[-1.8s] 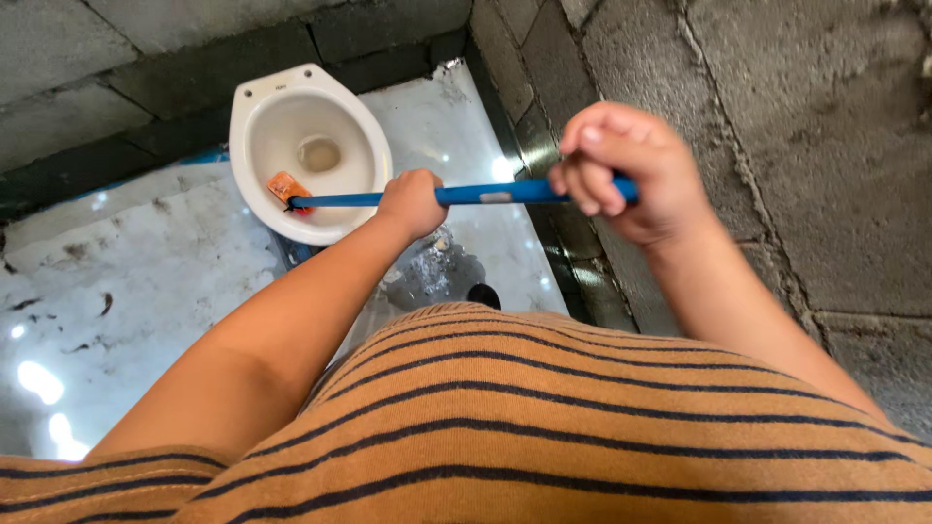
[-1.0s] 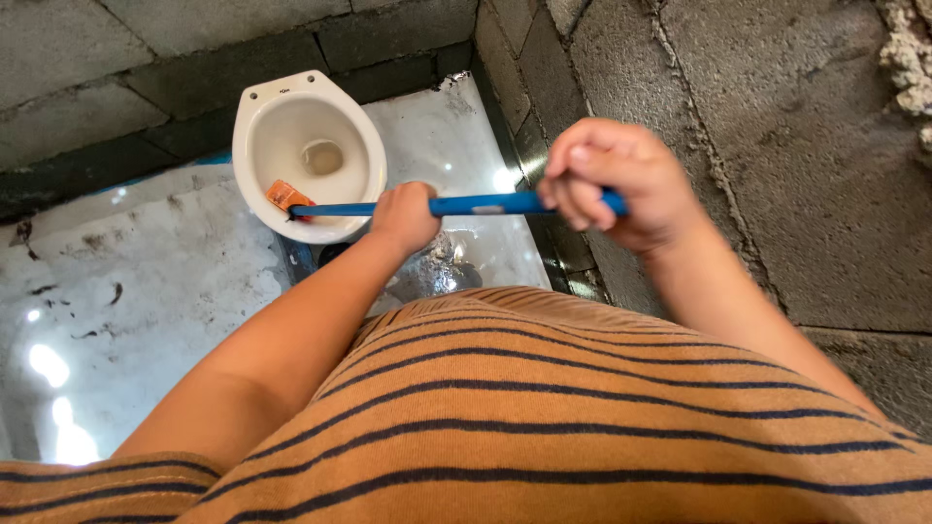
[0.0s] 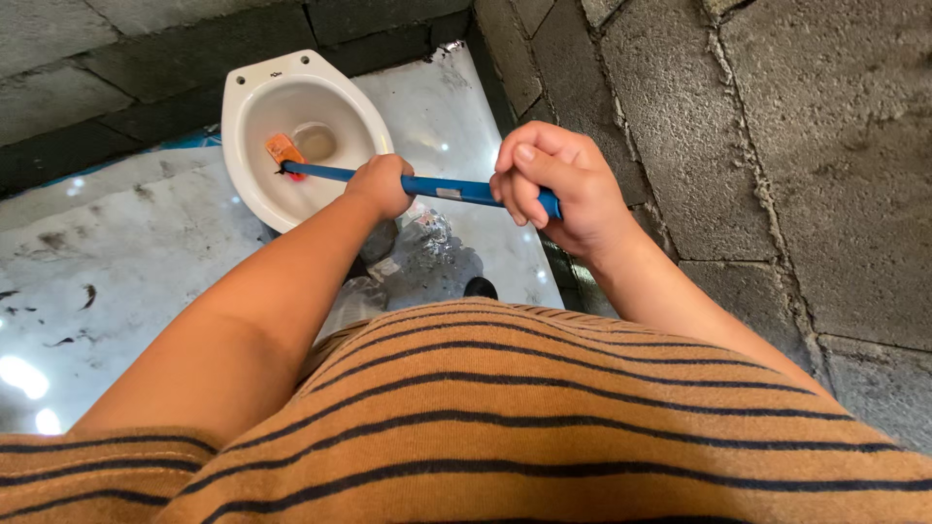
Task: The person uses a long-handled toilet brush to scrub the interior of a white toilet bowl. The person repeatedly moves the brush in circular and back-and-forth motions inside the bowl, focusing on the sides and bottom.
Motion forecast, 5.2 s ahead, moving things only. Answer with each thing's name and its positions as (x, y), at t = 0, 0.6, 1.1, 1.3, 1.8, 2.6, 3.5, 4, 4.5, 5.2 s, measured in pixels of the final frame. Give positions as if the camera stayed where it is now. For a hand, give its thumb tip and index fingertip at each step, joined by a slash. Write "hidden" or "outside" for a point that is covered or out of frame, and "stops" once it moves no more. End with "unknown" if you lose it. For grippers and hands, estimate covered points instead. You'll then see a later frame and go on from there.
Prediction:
toilet brush with long blue handle and orange head: (422, 186) (476, 186) (470, 162) (474, 160) (443, 177) (422, 193) (402, 127) (376, 121) (390, 141) (443, 172)
left hand: (407, 190)/(410, 191) (464, 178)/(453, 194) (466, 140)/(445, 168) (469, 137)/(446, 163) (448, 155)/(425, 175) (429, 183)/(416, 202) (400, 143)/(400, 147) (377, 141)/(379, 147) (384, 154)/(385, 158) (441, 171)/(427, 184)
right hand: (522, 145)/(507, 166) (623, 105)/(606, 139) (552, 112)/(544, 145) (552, 125)/(544, 153) (489, 167)/(482, 193) (500, 129)/(490, 162) (497, 29)/(486, 54) (440, 26)/(432, 52) (468, 61)/(459, 88) (527, 120)/(512, 147)

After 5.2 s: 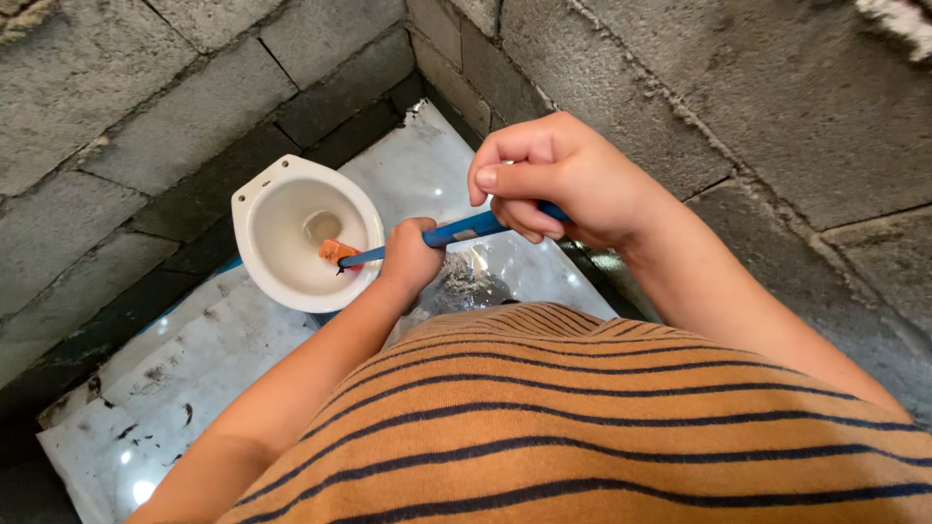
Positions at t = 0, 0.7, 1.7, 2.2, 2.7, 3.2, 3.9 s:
toilet brush with long blue handle and orange head: (443, 234) (354, 242) (347, 263) (342, 268) (361, 269) (373, 271) (388, 275)
left hand: (444, 229)/(437, 245) (366, 246)/(365, 250) (369, 255)/(367, 266) (357, 271)/(359, 267) (363, 267)/(370, 266) (375, 275)/(376, 266) (382, 279)/(387, 277)
right hand: (487, 179)/(484, 204) (360, 189)/(360, 214) (367, 202)/(368, 226) (376, 221)/(376, 243) (425, 235)/(421, 252) (435, 226)/(434, 244) (461, 224)/(458, 242)

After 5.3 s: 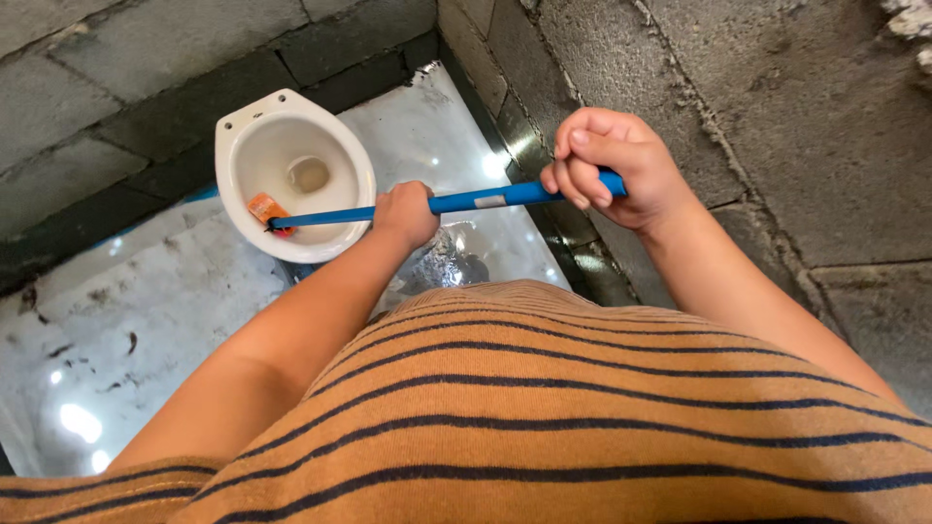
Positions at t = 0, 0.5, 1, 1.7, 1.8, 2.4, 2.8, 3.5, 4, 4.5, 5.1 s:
toilet brush with long blue handle and orange head: (451, 202) (455, 193) (486, 165) (462, 185) (474, 189) (479, 208) (477, 155) (479, 65) (545, 83) (543, 76) (456, 91)
left hand: (428, 209)/(431, 211) (441, 195)/(438, 208) (463, 178)/(460, 184) (439, 196)/(439, 192) (448, 198)/(449, 195) (457, 223)/(452, 220) (458, 159)/(449, 171) (465, 69)/(450, 86) (521, 85)/(507, 101) (515, 85)/(506, 97) (438, 96)/(427, 111)
right hand: (576, 134)/(567, 156) (576, 113)/(568, 138) (655, 65)/(641, 92) (594, 126)/(584, 142) (619, 120)/(606, 139) (647, 112)/(613, 134) (634, 74)/(622, 99) outside/(622, 28) (716, 24)/(702, 54) (704, 3)/(695, 36) (588, 4)/(584, 34)

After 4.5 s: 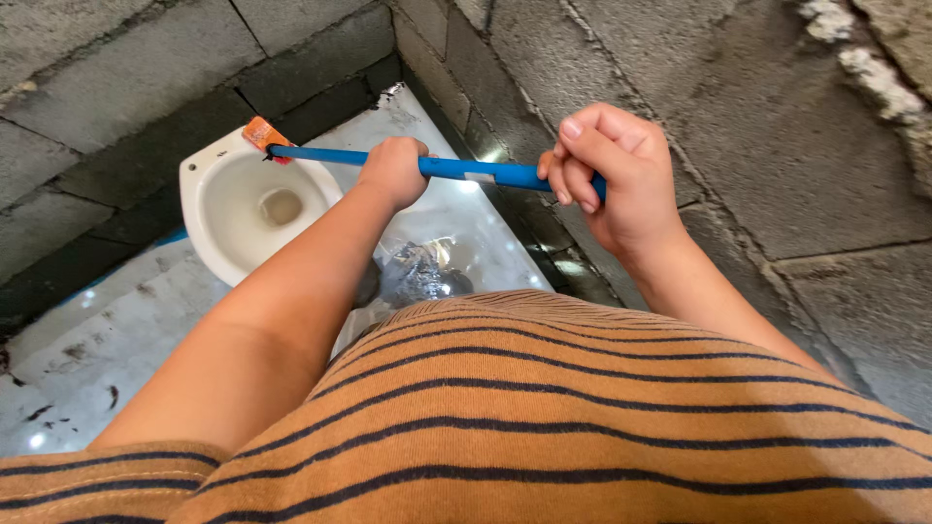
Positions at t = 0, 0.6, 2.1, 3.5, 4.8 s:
toilet brush with long blue handle and orange head: (444, 167) (352, 190) (428, 189) (483, 206) (398, 241)
left hand: (432, 161)/(425, 173) (351, 179)/(342, 194) (421, 171)/(411, 184) (476, 185)/(462, 205) (407, 219)/(382, 227)
right hand: (571, 119)/(569, 150) (450, 126)/(453, 154) (573, 156)/(566, 185) (627, 161)/(619, 190) (530, 268)/(515, 287)

